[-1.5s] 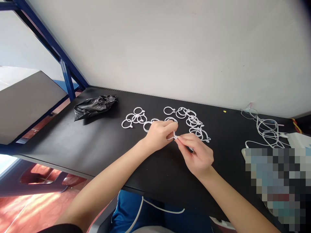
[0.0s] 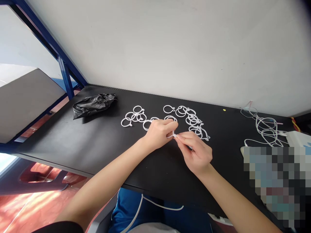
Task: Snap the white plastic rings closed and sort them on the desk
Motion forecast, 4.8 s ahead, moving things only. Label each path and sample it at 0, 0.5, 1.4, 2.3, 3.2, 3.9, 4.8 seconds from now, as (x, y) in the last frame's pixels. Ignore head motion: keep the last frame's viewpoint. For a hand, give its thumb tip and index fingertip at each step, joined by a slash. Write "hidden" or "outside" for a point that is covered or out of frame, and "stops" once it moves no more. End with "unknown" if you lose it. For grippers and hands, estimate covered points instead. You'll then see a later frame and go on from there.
white plastic ring: (170, 132) (158, 116) hidden hidden (150, 117) stops
white plastic ring: (172, 120) (172, 120) (172, 120) (178, 127) (180, 123) (177, 121) (179, 121)
white plastic ring: (169, 119) (169, 119) (169, 119) (175, 127) (177, 124) (174, 124) (174, 124)
left hand: (167, 130)/(168, 135) (159, 115)/(159, 119) (158, 113)/(152, 114) (167, 114)/(167, 117) (172, 122)/(174, 121) (173, 118)/(174, 118) (176, 116)/(174, 116)
right hand: (178, 139)/(176, 140) (182, 135)/(176, 130) (173, 136)/(170, 135) (182, 133)/(179, 137) (183, 130)/(180, 134) (183, 130)/(180, 132) (183, 129)/(181, 127)

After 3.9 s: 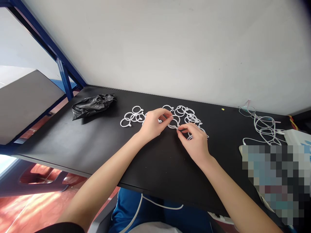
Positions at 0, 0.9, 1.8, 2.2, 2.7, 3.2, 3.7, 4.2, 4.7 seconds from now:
left hand: (172, 118)/(172, 118) (174, 115)/(172, 116) (174, 115)/(173, 117) (174, 117)/(173, 118) (176, 119)/(174, 120) (177, 119)/(174, 121) (183, 134)/(183, 121) (183, 132)/(181, 118) (182, 130)/(182, 116)
right hand: (181, 130)/(179, 131) (182, 128)/(180, 127) (182, 128)/(180, 127) (182, 129)/(180, 127) (182, 130)/(182, 129) (183, 130)/(183, 131) (186, 130)/(185, 128) (186, 130)/(184, 125) (186, 130)/(183, 126)

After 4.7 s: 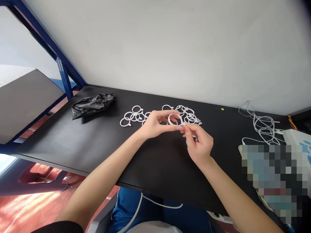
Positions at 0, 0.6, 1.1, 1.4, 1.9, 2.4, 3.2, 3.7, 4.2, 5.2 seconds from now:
white plastic ring: (175, 120) (175, 120) (175, 120) (175, 120) (176, 121) (176, 121) (176, 121) (176, 121) (175, 124) (151, 110)
left hand: (181, 130)/(181, 116) (181, 129)/(181, 116) (182, 128)/(181, 118) (182, 128)/(181, 118) (183, 129)/(183, 121) (182, 129)/(182, 121) (183, 129)/(183, 122) (183, 129)/(182, 122) (183, 131)/(181, 125) (155, 111)/(152, 108)
right hand: (185, 130)/(183, 125) (185, 130)/(183, 126) (185, 130)/(183, 126) (185, 129)/(182, 126) (181, 131)/(180, 128) (182, 131)/(179, 129) (182, 130)/(179, 129) (182, 131)/(179, 127) (183, 131)/(179, 131) (180, 131)/(173, 126)

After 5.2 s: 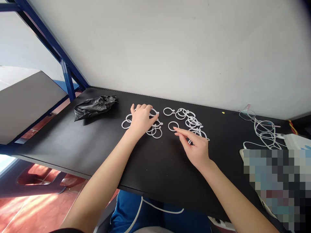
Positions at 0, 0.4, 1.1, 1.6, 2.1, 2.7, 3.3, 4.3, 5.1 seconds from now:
white plastic ring: (173, 126) (173, 126) (174, 132) (174, 132) (171, 136) (171, 135) (173, 132) (174, 128) (177, 129)
white plastic ring: (168, 111) (168, 111) (168, 111) (168, 111) (168, 111) (171, 117) (177, 125) stops
left hand: (157, 114)/(154, 110) (157, 115)/(153, 115) (160, 117)/(160, 115) (168, 123)/(173, 124) (165, 123)/(174, 120) (172, 126)/(173, 121) (170, 126)/(176, 126) (180, 120)/(179, 127) (183, 124)/(182, 129)
right hand: (181, 134)/(174, 129) (179, 135)/(170, 128) (178, 137)/(168, 135) (179, 135)/(170, 134) (173, 140)/(169, 137) (174, 140)/(168, 139) (176, 137)/(170, 136) (183, 135)/(181, 134) (180, 137)/(182, 147)

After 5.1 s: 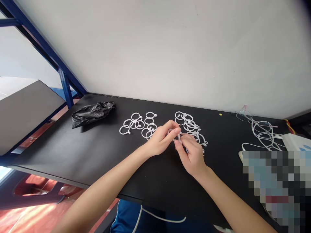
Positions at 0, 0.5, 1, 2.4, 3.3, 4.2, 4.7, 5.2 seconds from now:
white plastic ring: (174, 134) (173, 135) (172, 135) (174, 135) (174, 135) (174, 135) (166, 130) (163, 129)
left hand: (180, 128)/(179, 133) (184, 132)/(181, 138) (183, 131)/(173, 144) (179, 128)/(171, 142) (179, 131)/(174, 143) (180, 131)/(175, 143) (174, 127)/(170, 133) (169, 127)/(165, 128)
right hand: (177, 141)/(179, 152) (181, 140)/(180, 152) (180, 141)/(178, 151) (181, 140)/(180, 150) (181, 141)/(179, 149) (180, 141)/(178, 150) (177, 139)/(176, 141) (174, 141)/(170, 140)

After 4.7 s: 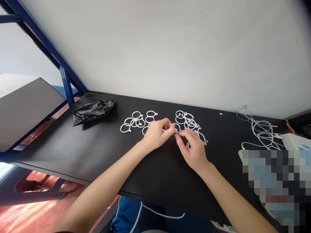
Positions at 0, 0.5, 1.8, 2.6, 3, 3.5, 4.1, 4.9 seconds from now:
left hand: (175, 125)/(170, 131) (170, 126)/(165, 126) (166, 126)/(168, 126) (171, 128)/(174, 129) (170, 125)/(173, 126) (173, 127)/(174, 127) (174, 129)/(174, 132) (170, 134)/(181, 127)
right hand: (177, 137)/(176, 139) (175, 139)/(171, 139) (179, 138)/(171, 137) (176, 139)/(171, 137) (178, 138)/(171, 134) (177, 138)/(172, 132) (181, 136)/(175, 130) (181, 135)/(182, 131)

